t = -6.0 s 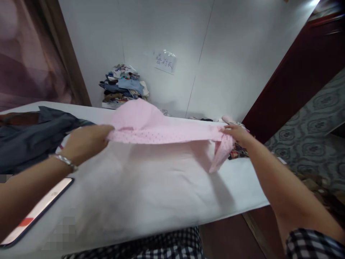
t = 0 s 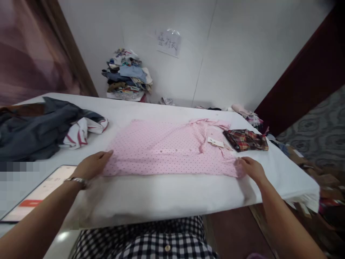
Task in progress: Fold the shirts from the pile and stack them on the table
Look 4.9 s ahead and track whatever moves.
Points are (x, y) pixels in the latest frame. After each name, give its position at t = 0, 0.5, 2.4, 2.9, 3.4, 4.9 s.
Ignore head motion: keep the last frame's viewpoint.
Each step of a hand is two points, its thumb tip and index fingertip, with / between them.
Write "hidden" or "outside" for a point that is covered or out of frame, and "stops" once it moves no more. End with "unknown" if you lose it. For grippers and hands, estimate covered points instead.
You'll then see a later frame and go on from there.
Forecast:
left hand: (113, 151)/(110, 156) (131, 156)/(138, 149) unknown
right hand: (239, 158)/(239, 161) (201, 151)/(197, 152) (229, 150)/(232, 152) (241, 154)/(242, 156) (216, 157)/(212, 154) (203, 160)/(199, 153)

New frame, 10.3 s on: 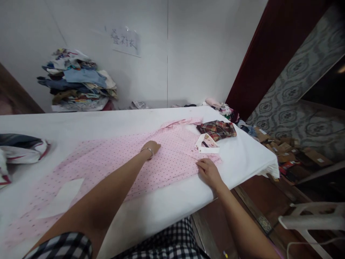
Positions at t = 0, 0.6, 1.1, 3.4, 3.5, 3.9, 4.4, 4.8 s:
pink polka-dot shirt: (137, 164) (134, 164) (134, 164) hidden (135, 171) (139, 174) (136, 168) (141, 165)
left hand: (164, 143)/(160, 149) (133, 172)/(133, 161) unknown
right hand: (200, 167)/(194, 165) (205, 164)/(200, 161) (211, 168)/(209, 161) unknown

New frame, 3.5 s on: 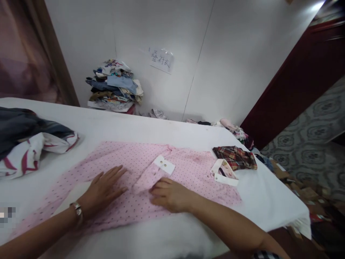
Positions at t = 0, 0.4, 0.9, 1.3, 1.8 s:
pink polka-dot shirt: (144, 183) (148, 187) (147, 180) (152, 177) (145, 189)
left hand: (125, 187)/(127, 171) (151, 176)/(151, 171) (146, 149)/(148, 142) (124, 147)/(131, 143) unknown
right hand: (157, 204)/(143, 210) (178, 183)/(176, 169) (193, 152)/(196, 150) (218, 129)/(221, 125) (257, 174)/(262, 171)

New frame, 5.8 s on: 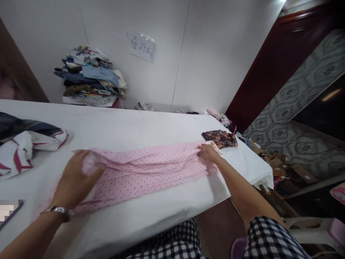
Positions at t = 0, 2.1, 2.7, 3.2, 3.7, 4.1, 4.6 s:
pink polka-dot shirt: (148, 171) (154, 172) (160, 170) (163, 169) (185, 166) (184, 164) (180, 164)
right hand: (201, 154)/(197, 148) (170, 164)/(168, 156) (174, 165)/(174, 157) (175, 164)/(174, 156) (182, 157)/(180, 150) (185, 155)/(182, 149) (181, 159)/(177, 153)

